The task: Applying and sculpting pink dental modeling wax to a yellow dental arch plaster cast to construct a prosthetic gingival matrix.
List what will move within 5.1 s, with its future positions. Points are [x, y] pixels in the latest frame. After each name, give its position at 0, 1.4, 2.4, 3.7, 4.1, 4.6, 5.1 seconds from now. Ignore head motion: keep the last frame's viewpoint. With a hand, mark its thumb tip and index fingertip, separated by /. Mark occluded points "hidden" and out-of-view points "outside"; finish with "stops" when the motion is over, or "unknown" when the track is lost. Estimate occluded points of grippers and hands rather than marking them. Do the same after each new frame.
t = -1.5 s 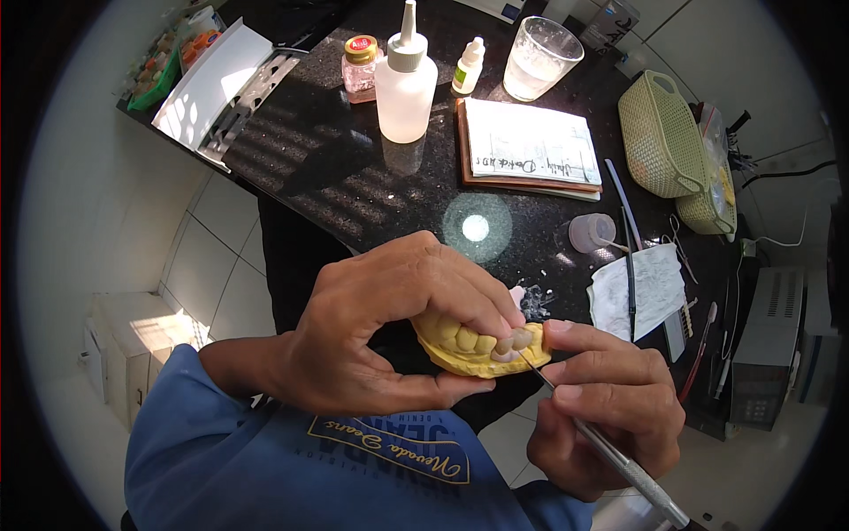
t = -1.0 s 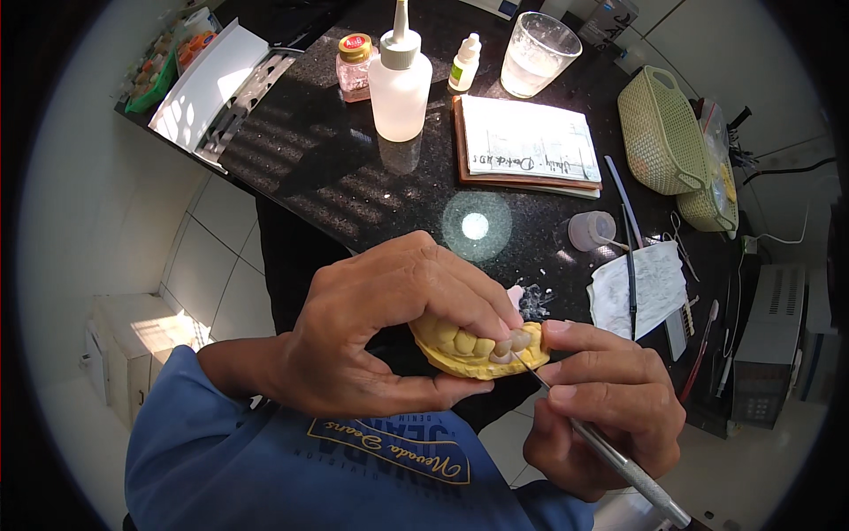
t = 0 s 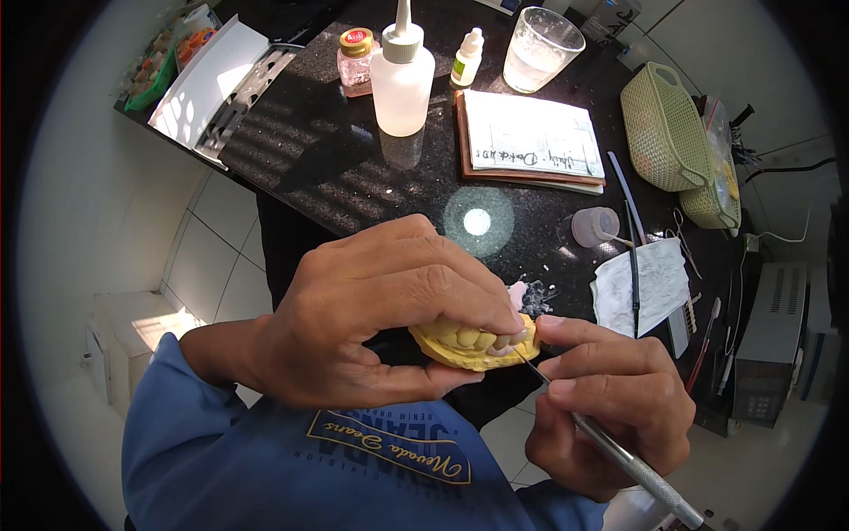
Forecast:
yellow dental plaster cast: [474, 344] [474, 348] [498, 271] [477, 272] stops
silver metal carving knife: [614, 449] [612, 451] [651, 352] [591, 334] stops
left hand: [474, 374]/[511, 323] [476, 380]/[511, 329] [494, 320]/[523, 263] [483, 317]/[510, 279] stops
right hand: [535, 394]/[558, 378] [538, 391]/[556, 382] [637, 331]/[621, 298] [513, 314]/[551, 303] [508, 321]/[547, 305] [513, 323]/[552, 305] [503, 324]/[546, 307]

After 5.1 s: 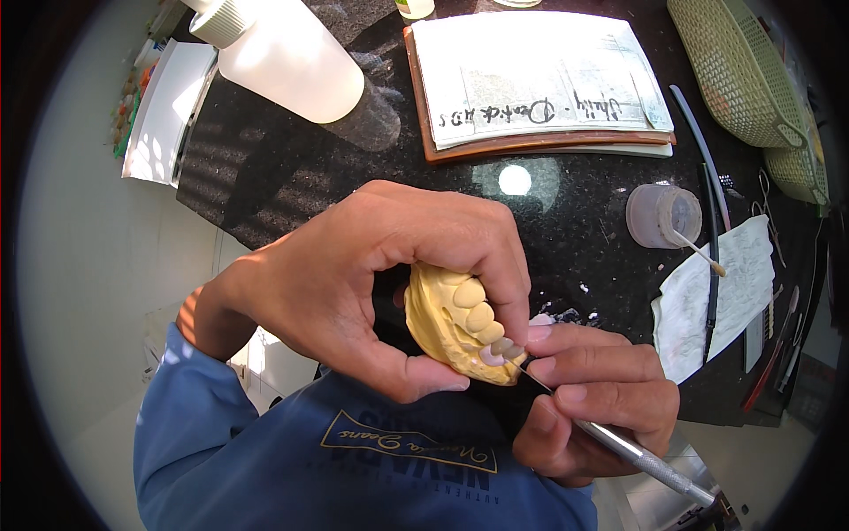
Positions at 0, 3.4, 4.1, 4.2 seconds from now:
silver metal carving knife: [620, 443] [617, 448] [628, 439] [656, 443]
right hand: [496, 400]/[563, 385] [515, 413]/[563, 395] [513, 400]/[578, 382] [580, 404]/[622, 371]

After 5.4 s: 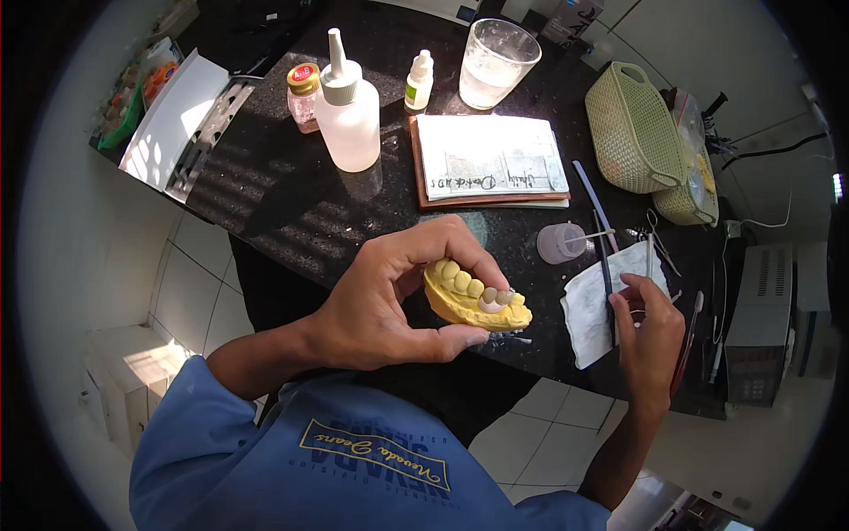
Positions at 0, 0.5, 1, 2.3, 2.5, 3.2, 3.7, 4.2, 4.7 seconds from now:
yellow dental plaster cast: [472, 299] [472, 299] [499, 299] [496, 298] [495, 304] [500, 310] [500, 314] [467, 265] [435, 265]
black fine-tipped brush: [608, 279] [697, 314] [588, 335] [599, 399] [600, 408] [592, 411] [592, 417] [703, 306] [562, 25]
left hand: [477, 345]/[492, 289] [478, 349]/[497, 294] [503, 356]/[530, 265] [522, 321]/[539, 242] [526, 342]/[542, 245] [538, 350]/[546, 251] [542, 358]/[547, 255] [496, 285]/[515, 231] [462, 280]/[474, 226]
right hand: [620, 300]/[629, 278] [681, 295]/[688, 298] [521, 340]/[546, 304] [564, 390]/[586, 354] [555, 386]/[578, 359] [541, 382]/[562, 361] [537, 385]/[554, 366] [692, 285]/[668, 261] [533, 41]/[538, 42]

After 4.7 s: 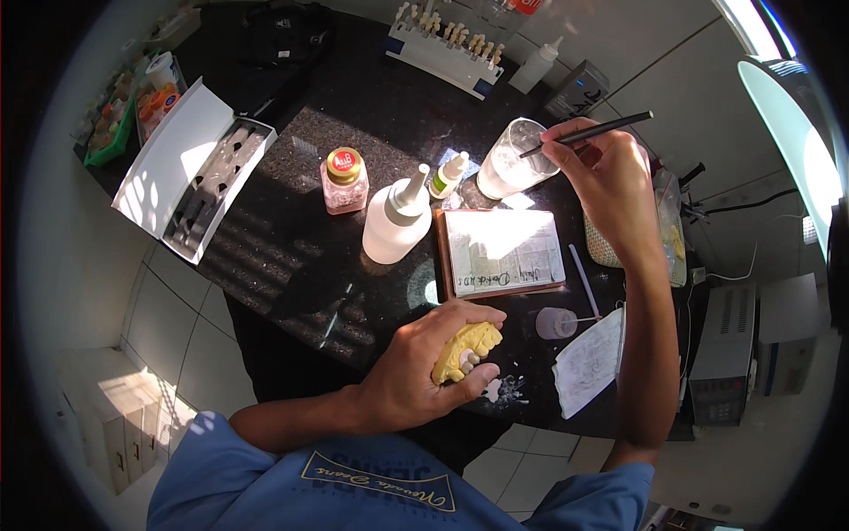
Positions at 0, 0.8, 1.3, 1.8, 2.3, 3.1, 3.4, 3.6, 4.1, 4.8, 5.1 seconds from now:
yellow dental plaster cast: [464, 350] [468, 342] [473, 350] [483, 357] [485, 358] [484, 355] [468, 348] [455, 338] [452, 335] [455, 337] [481, 348]
black fine-tipped brush: [586, 133] [602, 401] [621, 437] [550, 420] [543, 423] [546, 418] [634, 369] [692, 192] [673, 150] [611, 405] [621, 440]
left hand: [489, 365]/[496, 318] [489, 353]/[498, 311] [484, 357]/[503, 315] [494, 363]/[506, 319] [506, 366]/[507, 318] [497, 359]/[508, 316] [480, 352]/[495, 309] [474, 346]/[486, 305] [474, 342]/[487, 314] [473, 345]/[478, 305] [491, 352]/[505, 308]
right hand: [560, 148]/[562, 145] [597, 387]/[604, 380] [622, 423]/[626, 409] [526, 412]/[547, 393] [515, 411]/[535, 394] [519, 407]/[538, 390] [636, 354]/[634, 338] [646, 172]/[639, 169] [636, 134]/[634, 133] [609, 385]/[613, 382] [627, 419]/[627, 407]

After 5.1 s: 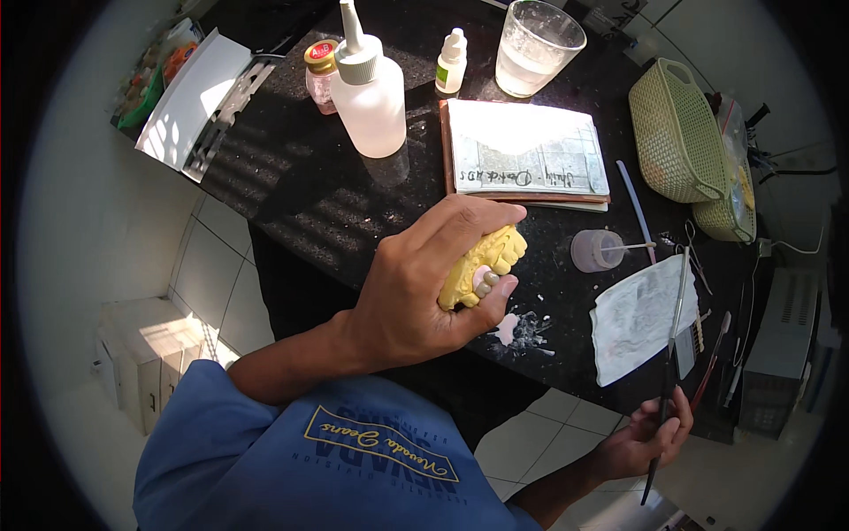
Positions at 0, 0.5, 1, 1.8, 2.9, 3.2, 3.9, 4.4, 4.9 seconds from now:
black fine-tipped brush: [659, 427] [590, 363] [577, 364] [569, 364] [566, 368] [562, 369] [562, 371] [560, 373] [559, 377]
left hand: [496, 274]/[513, 213] [493, 275]/[508, 213] [512, 286]/[506, 220] [514, 289]/[508, 220] [513, 286]/[505, 220] [504, 287]/[519, 216] unknown
right hand: [672, 400]/[675, 384] [565, 355]/[585, 321] [525, 339]/[560, 324] [526, 337]/[551, 323] [515, 340]/[545, 323] [506, 331]/[536, 320] [507, 331]/[536, 324] [504, 335]/[535, 325] [505, 345]/[539, 329]

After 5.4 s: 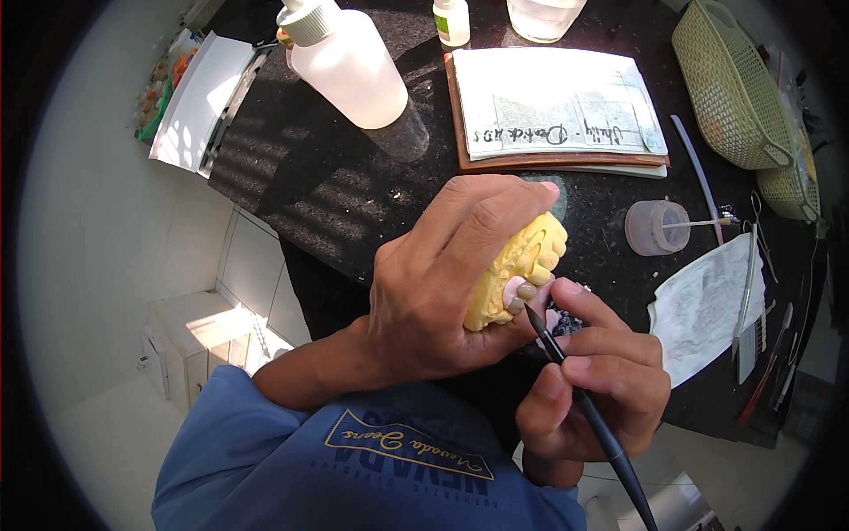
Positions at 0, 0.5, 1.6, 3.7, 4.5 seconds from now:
yellow dental plaster cast: [517, 269] [517, 268] [486, 245] [449, 394] [437, 400]
black fine-tipped brush: [594, 418] [597, 423] [610, 405] outside outside
left hand: [541, 284]/[548, 190] [541, 267]/[537, 190] [536, 271]/[529, 174] [460, 527]/[473, 206] [457, 525]/[443, 215]
right hand: [532, 376]/[582, 353] [538, 376]/[580, 357] [574, 379]/[620, 354] [564, 516]/outside [489, 488]/outside

